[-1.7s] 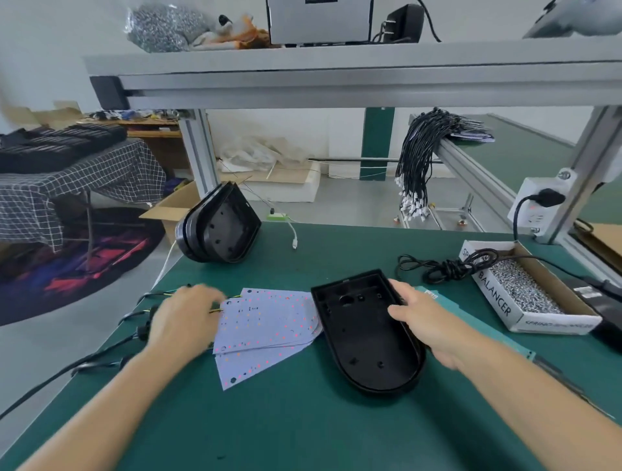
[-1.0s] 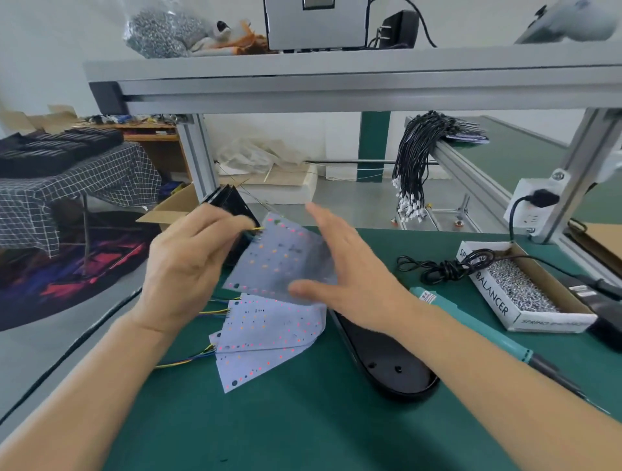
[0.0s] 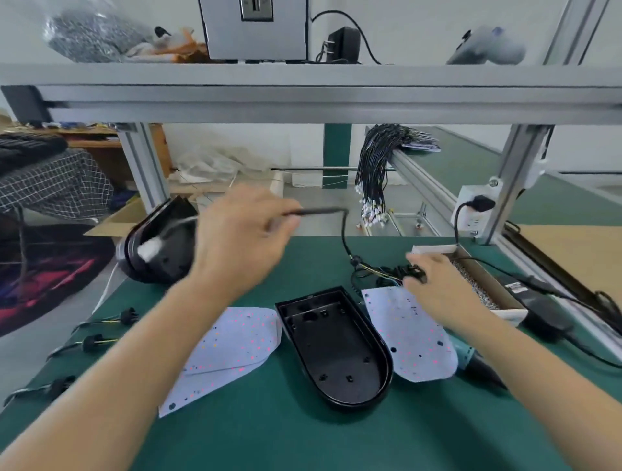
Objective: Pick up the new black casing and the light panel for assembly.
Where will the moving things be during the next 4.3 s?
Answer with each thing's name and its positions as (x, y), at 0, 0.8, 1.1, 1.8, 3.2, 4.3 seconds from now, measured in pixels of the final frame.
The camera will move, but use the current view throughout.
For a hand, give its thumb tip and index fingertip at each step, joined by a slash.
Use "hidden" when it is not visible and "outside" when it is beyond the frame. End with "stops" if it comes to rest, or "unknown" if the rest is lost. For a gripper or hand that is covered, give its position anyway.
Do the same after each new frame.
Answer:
black plastic casing: (336, 347) (336, 347) (343, 347) (346, 329) (338, 319) (296, 264)
white LED light panel with cable: (410, 332) (405, 328) (410, 344) (407, 349) (403, 293) (351, 299)
left hand: (293, 216)/(300, 212) (285, 299)/(268, 308) (307, 330)/(302, 320) (340, 272)/(344, 261) (332, 252)/(339, 255) (271, 234)/(266, 232)
right hand: (406, 278)/(403, 258) (351, 234)/(342, 241) (359, 273)/(356, 285) (346, 256)/(350, 264) (333, 261)/(333, 254) (364, 282)/(371, 286)

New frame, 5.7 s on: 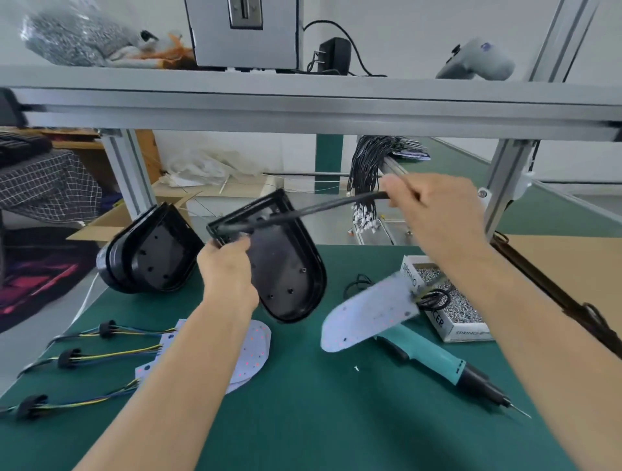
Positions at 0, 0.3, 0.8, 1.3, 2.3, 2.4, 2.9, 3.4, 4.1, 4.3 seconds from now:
black plastic casing: (277, 259) (281, 259) (301, 259) (321, 269) (305, 274) (295, 278) (316, 303) (291, 285) (296, 299) (290, 302)
white LED light panel with cable: (369, 313) (382, 321) (366, 309) (365, 340) (342, 342) (342, 337) (359, 328) (312, 319) (364, 291) (377, 296)
left hand: (248, 240)/(247, 233) (261, 236)/(257, 228) (272, 233)/(270, 232) (306, 229)/(307, 214) (295, 280)/(295, 231) (285, 274)/(284, 226) (299, 289)/(309, 242) (276, 276)/(270, 272) (270, 248)/(277, 254) (261, 244)/(269, 255)
right hand: (382, 174)/(399, 205) (357, 198)/(376, 220) (362, 246)/(364, 213) (315, 221)/(328, 220) (305, 235)/(304, 231) (291, 246)/(280, 232) (308, 274)/(301, 270) (289, 389)/(318, 298) (374, 283)/(364, 277) (383, 268)/(374, 268)

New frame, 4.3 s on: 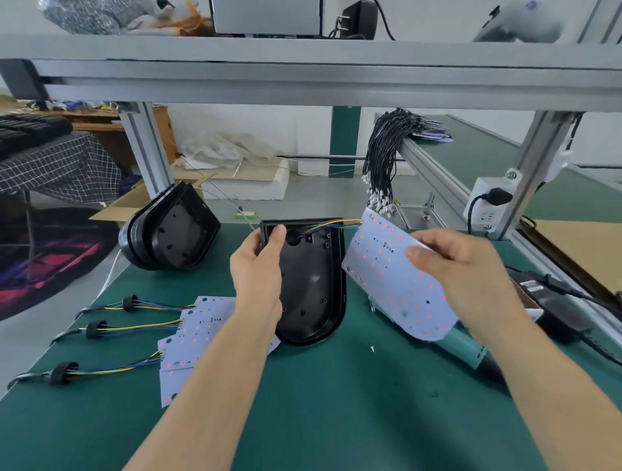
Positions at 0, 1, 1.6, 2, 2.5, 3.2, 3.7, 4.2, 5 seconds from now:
black plastic casing: (308, 282) (341, 278) (361, 282) (367, 294) (357, 304) (358, 309) (357, 292) (342, 273) (351, 321)
white LED light panel with cable: (398, 277) (353, 283) (363, 295) (369, 297) (360, 309) (361, 318) (357, 295) (343, 276) (352, 323)
left hand: (279, 222)/(288, 234) (333, 261)/(326, 243) (350, 274)/(338, 246) (349, 272)/(343, 256) (341, 256)/(339, 255) (325, 248)/(313, 279) (351, 318)/(339, 259) (347, 322)/(329, 271) (323, 254)/(298, 297)
right hand: (406, 249)/(396, 248) (373, 268)/(380, 245) (388, 263)/(385, 263) (385, 260)/(380, 271) (378, 262)/(378, 280) (363, 279)/(362, 272) (365, 290)/(377, 279) (353, 317)/(364, 289) (358, 279)/(359, 266)

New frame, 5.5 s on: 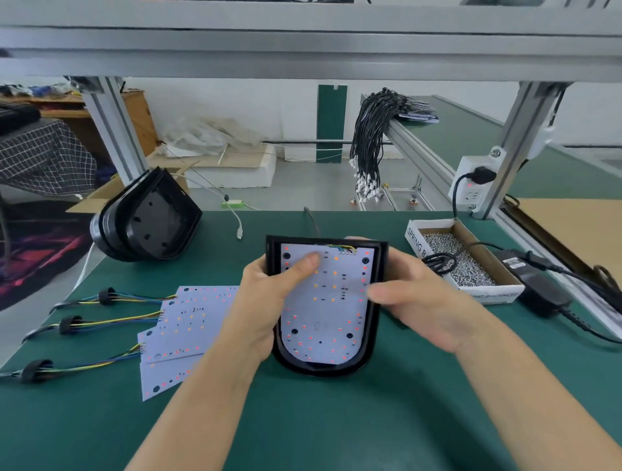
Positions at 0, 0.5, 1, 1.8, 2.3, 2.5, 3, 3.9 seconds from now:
black plastic casing: (325, 304) (348, 321) (346, 307) (349, 302) (345, 295) (354, 310) (354, 312) (363, 313)
white LED light panel with cable: (325, 303) (347, 325) (343, 313) (360, 315) (354, 307) (360, 323) stops
left hand: (319, 262)/(319, 257) (339, 293)/(351, 264) (349, 289)/(347, 263) (346, 291)/(355, 260) (342, 283)/(348, 252) (353, 286)/(361, 258) (354, 293)/(362, 267) (361, 315)/(344, 286)
right hand: (361, 289)/(342, 251) (352, 201)/(331, 227) (361, 211)/(355, 219) (335, 215)/(330, 226) (360, 185)/(350, 205) (359, 199)/(349, 213) (350, 203)/(344, 218) (373, 262)/(359, 252)

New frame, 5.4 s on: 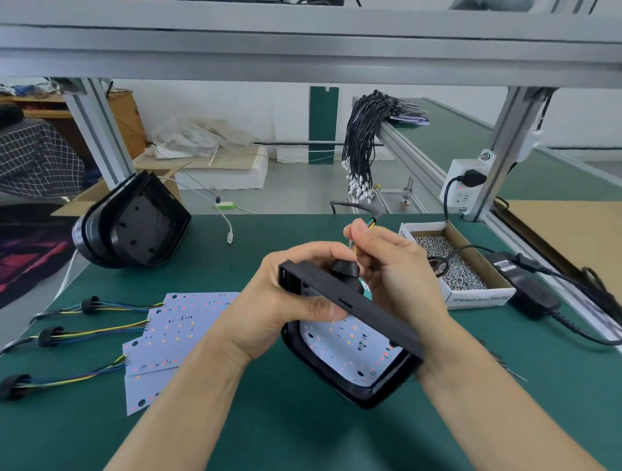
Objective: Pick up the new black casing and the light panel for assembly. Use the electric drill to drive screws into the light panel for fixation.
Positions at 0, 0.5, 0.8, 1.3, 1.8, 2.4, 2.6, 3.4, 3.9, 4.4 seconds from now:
black plastic casing: (350, 333) (351, 335) (351, 334) (349, 336) (351, 337) (326, 324) (315, 320) (320, 315) (316, 318) (321, 333)
white LED light panel with cable: (348, 345) (351, 349) (351, 346) (349, 346) (349, 347) (328, 327) (315, 322) (320, 315) (316, 321) (320, 336)
teal electric drill: (498, 360) (498, 360) (498, 360) (498, 360) (498, 360) (498, 360) (498, 360) (424, 316) (403, 303) (440, 275)
left hand: (347, 313)/(361, 259) (348, 317)/(326, 270) (350, 318)/(339, 291) (347, 317)/(342, 288) (349, 318)/(349, 259) (332, 300)/(330, 254) (318, 288)/(315, 252) (320, 267)/(312, 252) (302, 281)/(282, 273) (307, 296)/(296, 288)
right hand: (349, 223)/(344, 241) (356, 243)/(327, 257) (367, 273)/(349, 270) (362, 282)/(338, 273) (351, 277)/(337, 284) (354, 237)/(325, 251) (333, 316)/(320, 255) (321, 266)/(312, 258) (385, 311)/(391, 279) (431, 304)/(422, 284)

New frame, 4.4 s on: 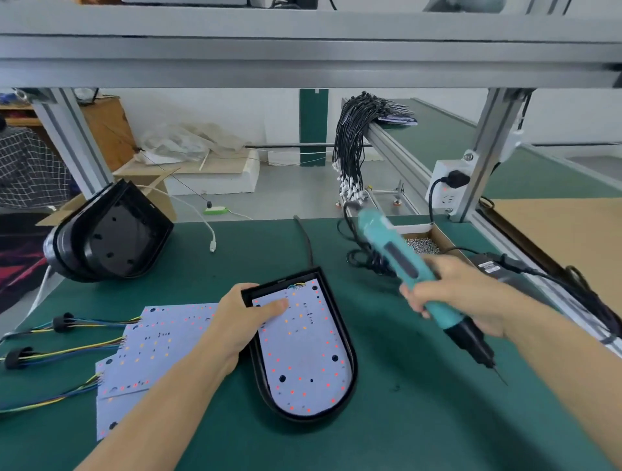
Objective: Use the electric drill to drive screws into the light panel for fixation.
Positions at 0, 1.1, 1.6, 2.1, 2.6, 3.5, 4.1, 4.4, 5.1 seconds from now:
black plastic casing: (301, 344) (329, 345) stops
white LED light panel with cable: (301, 347) (329, 349) stops
teal electric drill: (421, 281) outside (612, 182) (609, 191) (523, 175) (489, 170) (475, 186) (470, 200) (470, 213)
left hand: (289, 305)/(277, 297) (442, 275)/(446, 283) (436, 278)/(439, 287) (435, 258)/(441, 257) (342, 275)/(347, 268) (344, 296)/(347, 281) (340, 297)/(339, 284) (334, 296)/(335, 284) (333, 292)/(332, 276)
right hand: (412, 311)/(404, 289) (527, 190)/(571, 188) (527, 191)/(567, 191) (528, 189)/(571, 191) (450, 167)/(486, 174) (414, 166)/(451, 172) (412, 177)/(435, 196) (408, 187)/(437, 210) (416, 193)/(442, 216)

